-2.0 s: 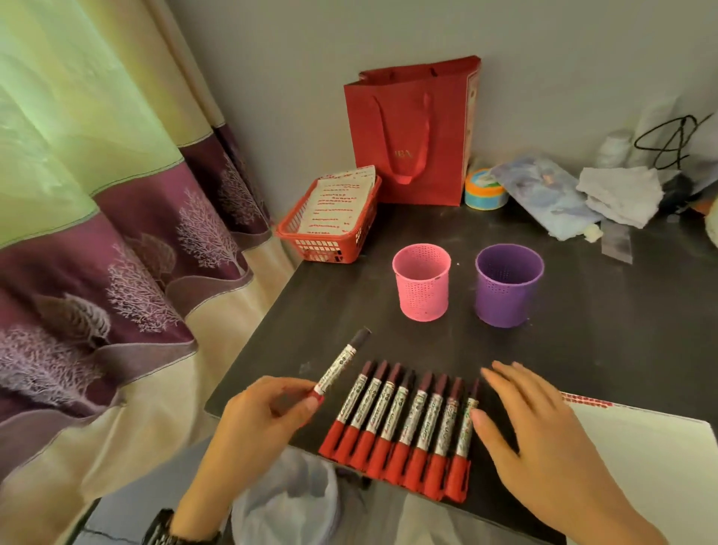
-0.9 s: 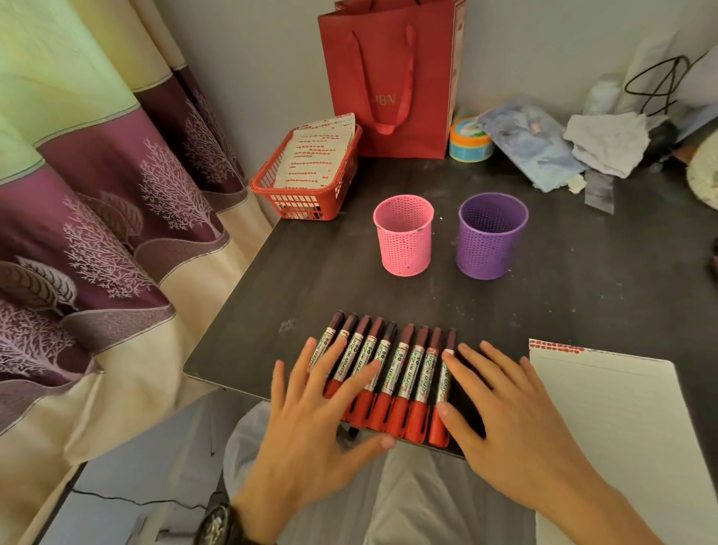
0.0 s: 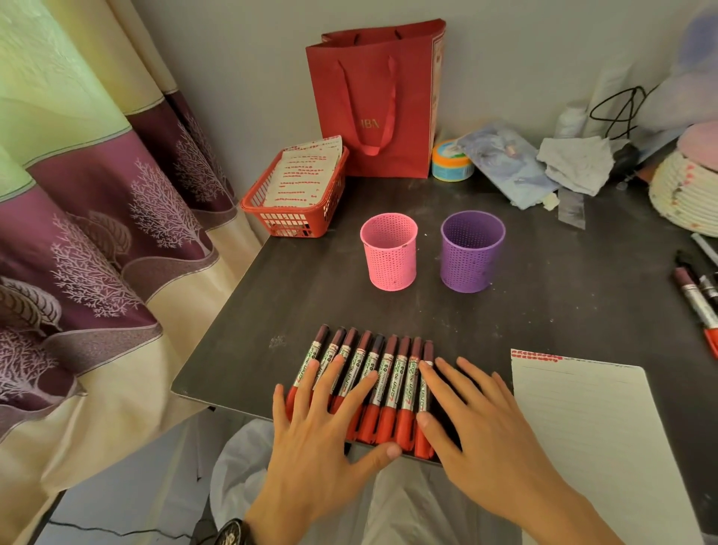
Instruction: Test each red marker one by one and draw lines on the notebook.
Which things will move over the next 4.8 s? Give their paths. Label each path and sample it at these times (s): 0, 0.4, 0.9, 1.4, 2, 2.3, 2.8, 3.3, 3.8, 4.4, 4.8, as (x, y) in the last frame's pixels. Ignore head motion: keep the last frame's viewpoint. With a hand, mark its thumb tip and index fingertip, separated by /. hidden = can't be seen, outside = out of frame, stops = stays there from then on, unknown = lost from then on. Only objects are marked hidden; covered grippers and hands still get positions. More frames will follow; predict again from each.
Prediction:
red ZHEN marker: (699, 306) (699, 306) (699, 306) (698, 349) (627, 376) (685, 423) outside (646, 329) (630, 344) stops
left hand: (399, 447)/(374, 375) (453, 395)/(429, 350) (558, 338)/(551, 301) (549, 328)/(551, 305) (619, 386)/(625, 402) (631, 391)/(638, 468) (555, 415)/(564, 472) (560, 382)/(541, 353) (563, 386)/(538, 350) stops
right hand: (422, 407)/(426, 354) (536, 376)/(531, 334) (692, 358)/(712, 323) (709, 374)/outside (668, 396)/(644, 391) (715, 385)/(660, 401) outside (668, 289)/(609, 315) (592, 331)/(608, 349) (590, 333)/(603, 350) (590, 333)/(601, 349)

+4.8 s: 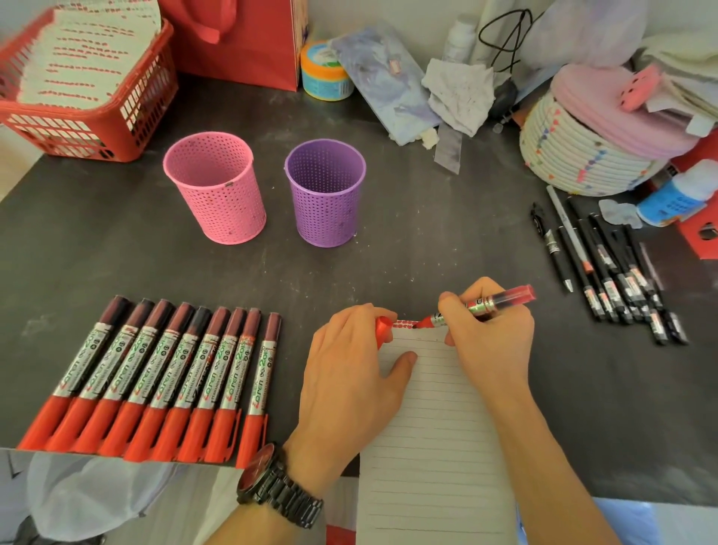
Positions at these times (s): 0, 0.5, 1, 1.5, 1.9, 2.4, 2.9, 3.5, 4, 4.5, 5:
red ZHEN marker: (476, 309) (478, 308) (502, 307) (524, 329) (524, 356) (502, 366) (488, 368) (403, 406) (416, 437) (377, 402) (109, 325)
left hand: (416, 354)/(394, 320) (417, 354)/(394, 318) (414, 355)/(394, 320) (407, 339)/(397, 344) (424, 352)/(417, 309) (438, 367)/(433, 341) (446, 365)/(448, 338) (328, 262)/(302, 335) (347, 284)/(305, 358) (335, 329)/(362, 327) (64, 350)/(94, 327)
right hand: (446, 296)/(454, 315) (447, 295)/(454, 311) (470, 291)/(482, 314) (519, 324)/(495, 307) (529, 355)/(516, 354) (512, 363)/(497, 362) (517, 389)/(490, 360) (400, 435)/(404, 398) (432, 486)/(425, 451) (393, 433)/(386, 391) (256, 400)/(264, 319)

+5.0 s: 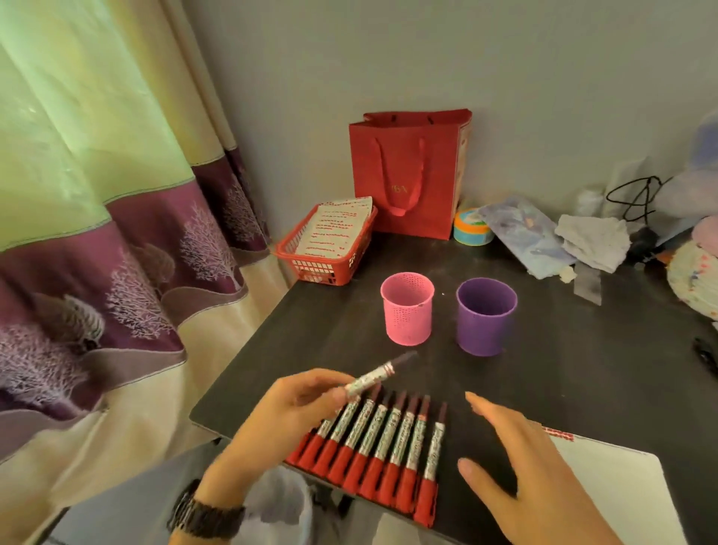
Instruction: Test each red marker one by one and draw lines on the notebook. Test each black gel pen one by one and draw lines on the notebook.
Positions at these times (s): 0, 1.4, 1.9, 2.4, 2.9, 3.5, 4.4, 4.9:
red ZHEN marker: (365, 382) (309, 392) stops
black retractable pen with silver band: outside outside outside outside outside outside outside (674, 432)
left hand: (349, 391)/(357, 382) (347, 460)/(339, 410) (338, 445)/(337, 405) (554, 416)/(552, 386) (575, 377)/(580, 355) (575, 376)/(581, 353) (564, 445)/(548, 400) (566, 466)/(572, 447)
right hand: (442, 459)/(459, 394) (352, 475)/(369, 421) (345, 484)/(378, 399) (692, 479)/(707, 436) outside outside/(700, 366) outside (640, 404)/(627, 408)

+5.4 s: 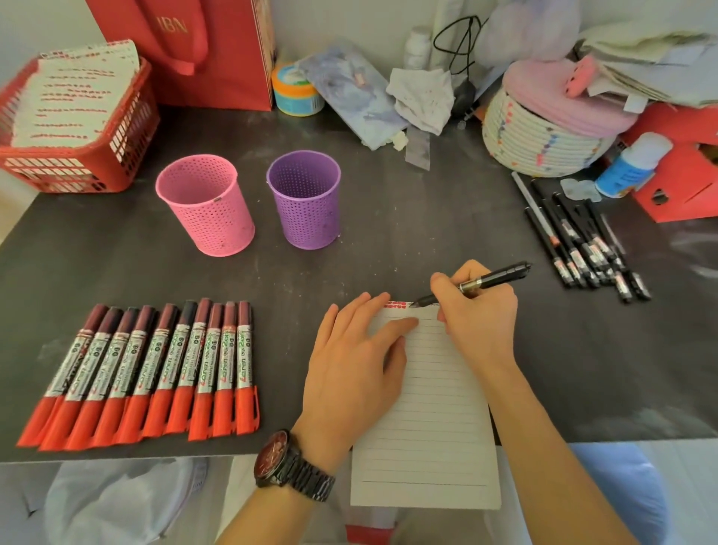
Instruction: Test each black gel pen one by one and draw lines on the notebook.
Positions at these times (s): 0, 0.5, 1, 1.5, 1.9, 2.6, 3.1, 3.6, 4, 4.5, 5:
black retractable pen with silver band: (471, 285) (470, 287) (473, 285) (491, 290) (519, 294) (509, 301) (626, 448) outside (568, 506) (560, 463) (560, 463)
left hand: (398, 339)/(411, 321) (398, 337)/(410, 321) (397, 338)/(411, 321) (396, 340)/(410, 323) (398, 341)/(409, 324) (400, 339)/(408, 322) (443, 340)/(441, 304) (701, 430)/outside (691, 421)/(713, 388) (692, 416)/(714, 386) (684, 404)/(699, 383)
right hand: (439, 276)/(447, 298) (437, 276)/(444, 296) (440, 276)/(447, 296) (504, 247)/(458, 287) (580, 252)/(522, 282) (556, 272)/(536, 302) (663, 446)/(643, 430) outside (585, 518)/(578, 518) (558, 501)/(565, 496) (632, 494)/(619, 479)

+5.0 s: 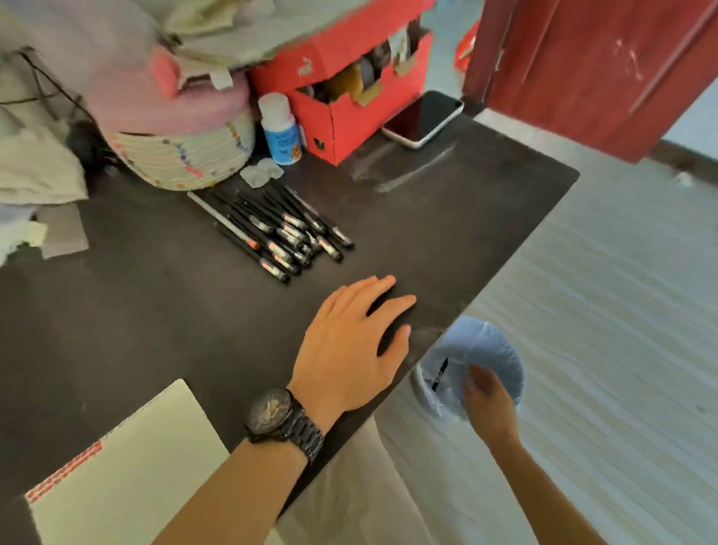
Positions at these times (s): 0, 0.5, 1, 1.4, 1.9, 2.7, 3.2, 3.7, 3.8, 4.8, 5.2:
black capped gel pen: (252, 253) (252, 253) (252, 253) (252, 253) (189, 388) (236, 299) (203, 332) stops
left hand: (406, 327)/(411, 297) (106, 475)/(57, 429) (68, 511)/(51, 449) (75, 501)/(40, 447) outside/(49, 500) (64, 519)/(42, 521) (107, 471)/(42, 501) (109, 465)/(26, 508) (111, 464)/(26, 506) (120, 457)/(48, 492) (120, 458)/(53, 490)
right hand: (467, 379)/(455, 375) (285, 276)/(282, 257) (198, 232)/(216, 216) (173, 236)/(173, 236) (143, 366)/(103, 365) (99, 342)/(112, 382) (92, 376)/(125, 396) (106, 387)/(131, 397) (107, 385)/(128, 399) (118, 381)/(129, 398) (119, 382)/(122, 397)

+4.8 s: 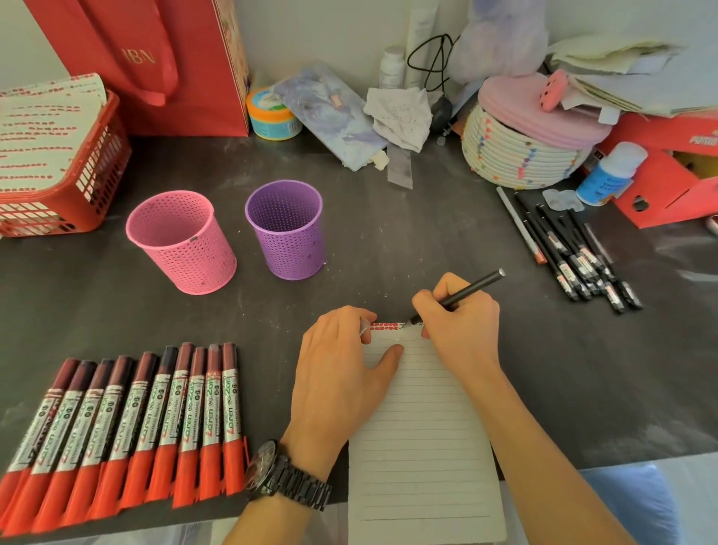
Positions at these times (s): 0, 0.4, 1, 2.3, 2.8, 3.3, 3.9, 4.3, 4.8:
black capped gel pen: (454, 299) (454, 298) (474, 292) (432, 304) (415, 307) (404, 319) (565, 302) (569, 357) (563, 378)
left hand: (400, 347)/(370, 338) (400, 347)/(371, 339) (365, 330)/(363, 341) (371, 327)/(371, 306) (372, 328)/(375, 305) (380, 338)/(382, 314) (399, 351)/(387, 316) (393, 351)/(381, 318) (394, 349)/(376, 318)
right hand: (423, 296)/(432, 313) (423, 296)/(432, 309) (453, 258)/(439, 289) (433, 285)/(426, 299) (422, 294)/(419, 302) (411, 302)/(412, 306) (555, 304)/(546, 318) (560, 366)/(574, 340) (556, 382)/(573, 380)

